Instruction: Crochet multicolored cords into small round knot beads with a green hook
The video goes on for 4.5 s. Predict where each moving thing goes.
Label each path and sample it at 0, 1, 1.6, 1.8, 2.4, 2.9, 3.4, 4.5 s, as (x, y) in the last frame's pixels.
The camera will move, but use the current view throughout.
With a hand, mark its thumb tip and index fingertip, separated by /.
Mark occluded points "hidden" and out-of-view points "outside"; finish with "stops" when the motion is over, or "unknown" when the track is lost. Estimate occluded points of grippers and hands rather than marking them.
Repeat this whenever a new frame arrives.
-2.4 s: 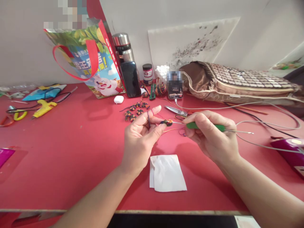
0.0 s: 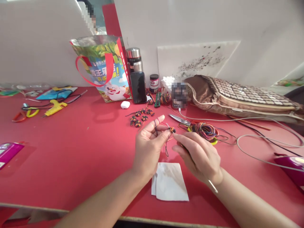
green-handled crochet hook: (191, 154) (201, 146) (207, 136) (206, 136) (197, 140) (193, 137) (194, 140) (189, 141)
multicolored cord knot bead in progress: (172, 130) (168, 132) (175, 142) (176, 142) (173, 137) (171, 134) (173, 134) (169, 133)
left hand: (173, 128)/(165, 116) (166, 132)/(172, 120) (175, 143)/(184, 138) (178, 143)/(184, 135) (179, 137)/(176, 120) (177, 138)/(174, 119) (177, 133)/(172, 118) (177, 130)/(167, 113)
right hand: (175, 146)/(169, 138) (180, 136)/(179, 143) (191, 129)/(190, 136) (192, 128)/(190, 139) (191, 130)/(181, 137) (187, 127)/(178, 130) (182, 133)/(174, 136) (182, 138)/(174, 133)

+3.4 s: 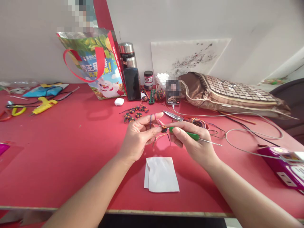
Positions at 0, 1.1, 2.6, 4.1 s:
green-handled crochet hook: (183, 134) (179, 135) stops
left hand: (167, 128)/(164, 114) (168, 125)/(159, 109) (165, 124)/(155, 106) (167, 129)/(159, 109)
right hand: (172, 128)/(165, 131) (172, 132)/(165, 128) (174, 126)/(166, 128) (176, 125)/(168, 125)

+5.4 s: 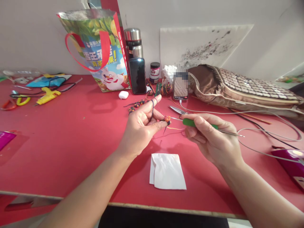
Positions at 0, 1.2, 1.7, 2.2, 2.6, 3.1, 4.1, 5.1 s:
green-handled crochet hook: (200, 125) (201, 126) (191, 123) (195, 125) (193, 124) (190, 123) (189, 128) (198, 127)
multicolored cord knot bead in progress: (167, 120) (174, 125) (165, 116) (170, 120) (171, 120) (171, 119) (172, 123) (179, 137)
left hand: (173, 121)/(165, 98) (179, 127)/(173, 125) (173, 115)/(165, 98) (178, 118)/(170, 99) (173, 116)/(169, 98) (175, 117)/(168, 100) (178, 119)/(171, 106) (183, 139)/(187, 119)
right hand: (195, 118)/(187, 117) (200, 116)/(189, 119) (190, 113)/(180, 116) (195, 115)/(184, 117) (193, 114)/(182, 114) (188, 115)/(180, 114) (185, 123)/(178, 115) (194, 111)/(190, 129)

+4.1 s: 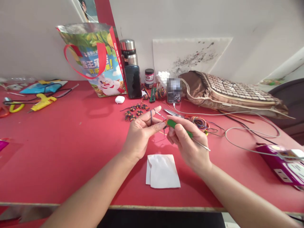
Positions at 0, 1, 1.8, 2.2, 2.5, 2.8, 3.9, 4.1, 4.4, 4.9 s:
green-handled crochet hook: (180, 129) (188, 128) (196, 126) (196, 131) (192, 136) (185, 143) (197, 131) (199, 127) (196, 125) (191, 125)
multicolored cord knot bead in progress: (165, 125) (172, 137) (167, 132) (164, 130) (164, 128) (163, 128) (165, 130) (167, 132) (169, 131) (168, 128)
left hand: (169, 121)/(163, 109) (175, 139)/(178, 121) (170, 133)/(168, 113) (170, 129)/(166, 111) (167, 127)/(163, 112) (167, 127)/(162, 114) (167, 130)/(170, 112) (170, 131)/(171, 111) (173, 130)/(172, 109) (171, 128)/(169, 111)
right hand: (176, 125)/(169, 117) (183, 114)/(181, 130) (193, 108)/(183, 126) (193, 112)/(179, 128) (189, 121)/(173, 131) (170, 141)/(163, 131) (184, 116)/(180, 133) (187, 112)/(182, 127) (189, 109)/(181, 125) (188, 110)/(178, 123)

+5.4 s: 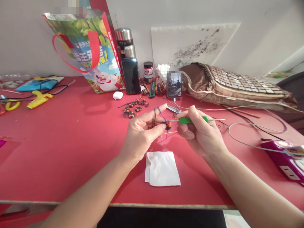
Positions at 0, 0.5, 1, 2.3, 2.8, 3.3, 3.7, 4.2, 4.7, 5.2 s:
green-handled crochet hook: (194, 120) (195, 123) (191, 125) (185, 127) (183, 132) (185, 134) (186, 131) (190, 130) (199, 130) (206, 127)
left hand: (169, 124)/(169, 109) (174, 125)/(168, 104) (170, 122)/(165, 102) (170, 119)/(161, 98) (170, 119)/(158, 96) (173, 119)/(158, 96) (169, 118)/(158, 95) (167, 118)/(158, 96) (167, 120)/(160, 99) (171, 125)/(168, 104)
right hand: (189, 104)/(178, 119) (193, 106)/(180, 121) (190, 107)/(177, 122) (177, 118)/(169, 118) (175, 125)/(165, 119) (175, 129)/(166, 115) (180, 125)/(170, 116) (182, 124)/(172, 119) (188, 123)/(178, 122) (198, 119)/(187, 122)

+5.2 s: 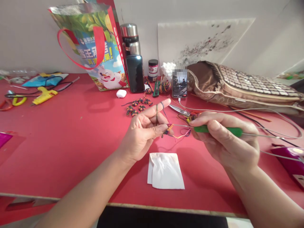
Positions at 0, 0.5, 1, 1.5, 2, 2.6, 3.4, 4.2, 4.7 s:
green-handled crochet hook: (218, 130) (214, 126) (197, 126) (194, 129) (188, 136) (189, 131) (187, 129) (184, 126) (191, 124)
multicolored cord knot bead in progress: (169, 129) (172, 128) (172, 121) (169, 122) (170, 125) (171, 122) (170, 122) (169, 122) (173, 126)
left hand: (178, 126)/(175, 104) (180, 124)/(175, 103) (176, 119)/(169, 96) (175, 117)/(163, 94) (178, 120)/(168, 99) (179, 120)/(168, 96) (177, 121)/(167, 95) (175, 121)/(166, 100) (178, 129)/(171, 100)
right hand: (208, 121)/(196, 123) (208, 116)/(193, 122) (192, 116)/(180, 113) (186, 126)/(177, 116) (180, 132)/(169, 119) (181, 129)/(171, 115) (183, 124)/(171, 117) (184, 119)/(173, 114) (187, 113)/(177, 118)

